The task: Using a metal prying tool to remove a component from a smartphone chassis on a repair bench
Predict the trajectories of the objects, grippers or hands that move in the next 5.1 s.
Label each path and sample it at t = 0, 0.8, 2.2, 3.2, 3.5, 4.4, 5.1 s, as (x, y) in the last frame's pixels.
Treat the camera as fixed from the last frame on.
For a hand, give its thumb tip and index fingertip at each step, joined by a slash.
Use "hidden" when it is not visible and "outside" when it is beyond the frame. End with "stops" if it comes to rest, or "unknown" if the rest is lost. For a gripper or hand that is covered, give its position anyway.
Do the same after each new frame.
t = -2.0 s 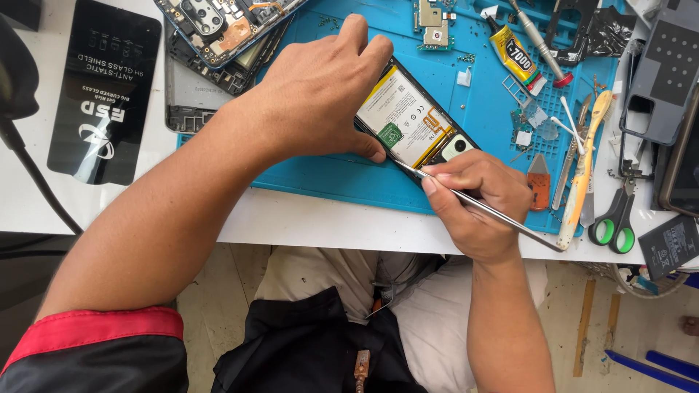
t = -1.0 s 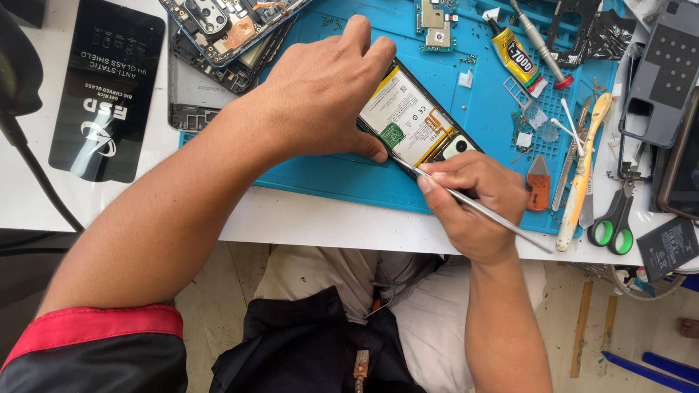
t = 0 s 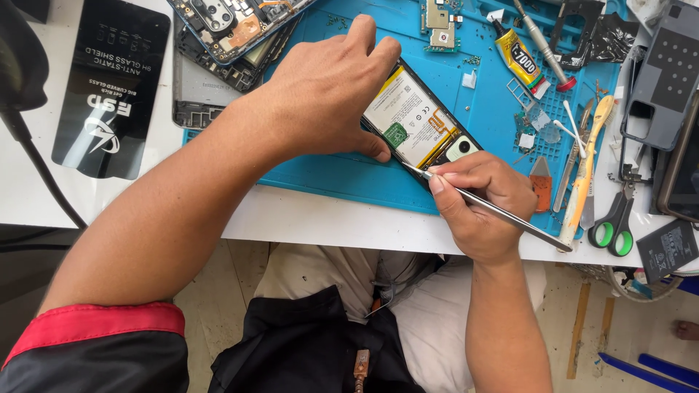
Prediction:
metal tweezers: (489, 207) (483, 204) (476, 195) (451, 199) (470, 198) (468, 199) (457, 195)
left hand: (380, 168)/(377, 67) (377, 169)/(378, 67) (366, 158)/(378, 73) stops
right hand: (435, 174)/(447, 184) (431, 174)/(443, 178) (413, 162)/(430, 172) (398, 160)/(409, 166) (409, 161)/(426, 174) (403, 160)/(422, 170) (395, 159)/(408, 163)

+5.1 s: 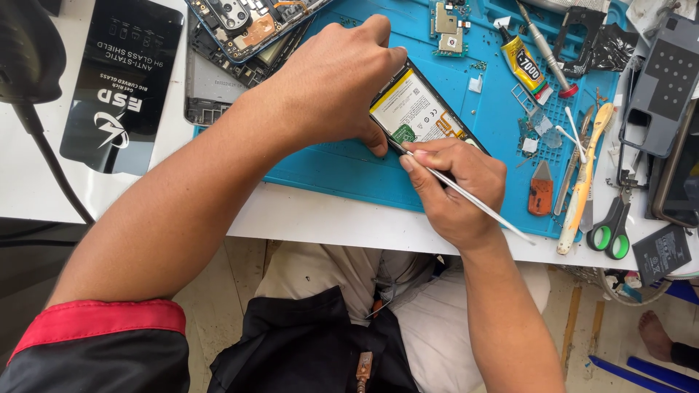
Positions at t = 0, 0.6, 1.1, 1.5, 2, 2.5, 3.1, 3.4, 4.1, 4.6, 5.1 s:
metal tweezers: (466, 194) (482, 194) (485, 197) (495, 200) (493, 201) (494, 201) (503, 200) (503, 200) (504, 198) (487, 190) (471, 189)
left hand: (376, 158)/(388, 72) (384, 157)/(403, 123) (389, 132)/(384, 146) (386, 132)/(376, 142) (360, 115)/(384, 125) (389, 118)/(385, 129) (393, 136)/(381, 141) (399, 136)/(399, 140) (373, 267)/(370, 258) (436, 182)/(419, 191) (389, 77)/(364, 47)
right hand: (405, 159)/(418, 162) (417, 157)/(432, 161) (425, 159)/(436, 168) (439, 161)/(450, 167) (435, 162)/(446, 168) (436, 162)/(448, 165) (448, 158)/(462, 163) (450, 154)/(461, 164) (450, 152)/(460, 162) (439, 148)/(456, 147) (435, 163)/(449, 159)

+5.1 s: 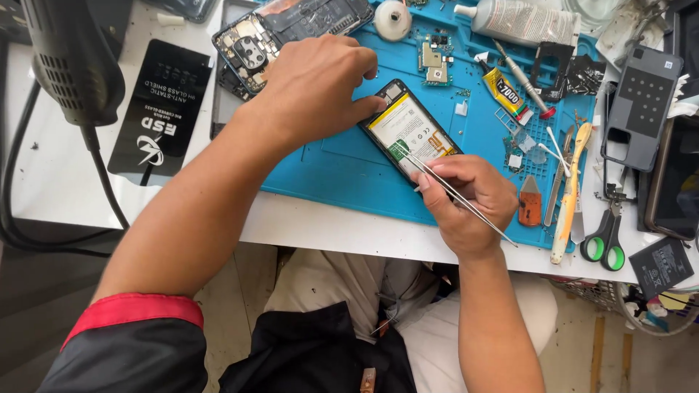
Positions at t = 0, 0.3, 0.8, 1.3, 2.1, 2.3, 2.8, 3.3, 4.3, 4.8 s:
metal tweezers: (457, 196) (455, 199) (447, 195) (456, 192) (450, 186) (453, 191) (446, 190) (462, 193) (442, 186) (447, 188)
left hand: (384, 104)/(362, 81) (379, 114)/(355, 101) (382, 118)/(352, 100) (381, 117)/(349, 102) (380, 118)/(350, 103) (383, 120)/(352, 103) (383, 121)/(356, 103) (385, 121)/(357, 104) (384, 120)/(358, 100) (382, 119)/(357, 96)
right hand: (423, 175)/(436, 171) (417, 177)/(430, 184) (412, 171)/(425, 187) (422, 169)/(435, 178) (410, 162)/(421, 177) (413, 167)/(434, 183) (407, 164)/(421, 175) (418, 166)/(433, 185) (401, 161)/(414, 174) (404, 160)/(418, 173)

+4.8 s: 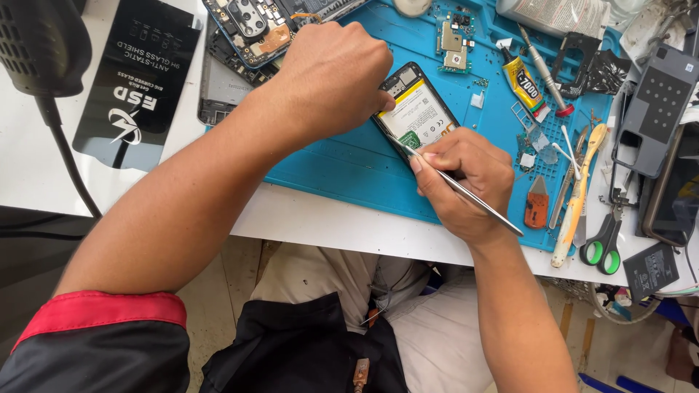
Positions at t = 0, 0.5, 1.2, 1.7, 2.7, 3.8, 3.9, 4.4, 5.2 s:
metal tweezers: (461, 190) (465, 180) (457, 184) (467, 186) (465, 182) (503, 177) (509, 176) (548, 200) (515, 260)
left hand: (389, 105)/(363, 76) (390, 105)/(359, 77) (390, 108)/(363, 79) (390, 105)/(359, 79) (389, 106)/(355, 83) (400, 125)/(394, 131) (402, 127)/(401, 134) (397, 134)/(394, 142) (454, 202)/(446, 204)
right hand: (415, 156)/(431, 172) (414, 140)/(428, 158) (406, 147)/(421, 163) (411, 149)/(429, 161) (410, 146)/(422, 158) (443, 140)/(457, 151) (451, 141)/(467, 152) (510, 169)/(518, 179) (500, 237)/(506, 243)

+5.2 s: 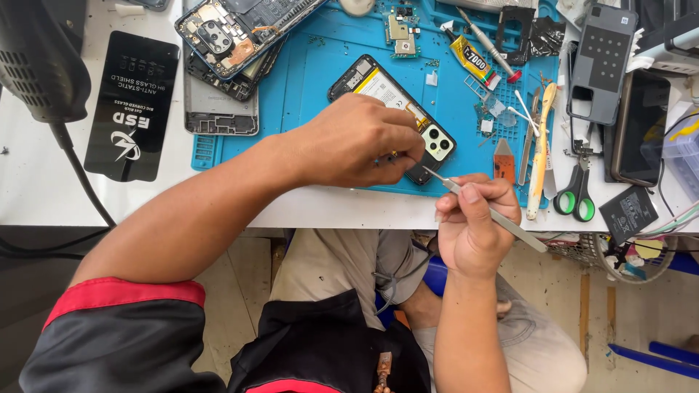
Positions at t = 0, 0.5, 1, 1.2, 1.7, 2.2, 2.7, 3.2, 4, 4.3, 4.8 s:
metal tweezers: (485, 209) (438, 268) (421, 259) stops
left hand: (413, 158)/(407, 162) (357, 117)/(358, 125) (349, 113)/(334, 125) (351, 118)/(340, 129) (359, 120)/(345, 114) (388, 97)/(367, 106) (373, 58)/(373, 64) (340, 99)/(305, 92) (320, 105)/(297, 98) (306, 95)/(311, 111) (304, 89)/(291, 101)
right hand: (468, 190)/(475, 195) (418, 271)/(419, 270) (407, 255)/(413, 257) (408, 253)/(413, 252) (411, 250)/(417, 253) (411, 251)/(423, 253) (412, 248)/(417, 256) stops

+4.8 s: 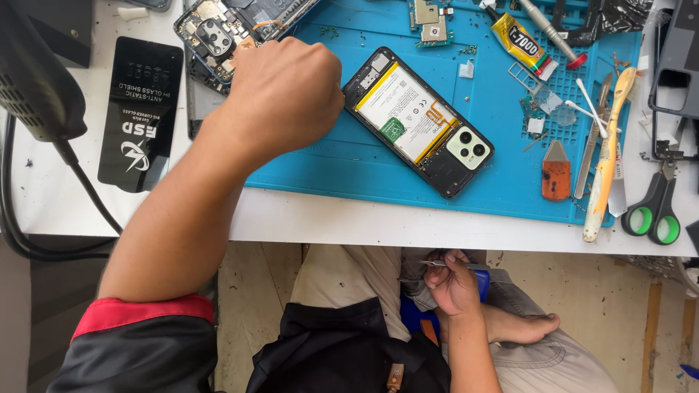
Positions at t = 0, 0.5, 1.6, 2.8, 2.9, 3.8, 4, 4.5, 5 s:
metal tweezers: (453, 265) (454, 265) (426, 226) (388, 183) (386, 181) (395, 194) (445, 221) (456, 198) (464, 161)
blue disassembled phone chassis with copper foil: (246, 20) (246, 20) (246, 20) outside stops
left hand: (318, 88)/(302, 104) (322, 91)/(306, 102) (346, 95)/(332, 93) (329, 80)/(329, 82) (337, 81)/(329, 85) (347, 74)/(342, 80) (341, 74)/(340, 83) (320, 88)/(338, 88) (336, 108)/(343, 105)
right hand: (445, 257)/(452, 267) (444, 257)/(451, 268) (410, 184)/(390, 168) (388, 147)/(360, 124) (385, 146)/(360, 124) (389, 155)/(381, 138) (430, 170)/(426, 137) (444, 170)/(459, 161) (413, 149)/(429, 145)

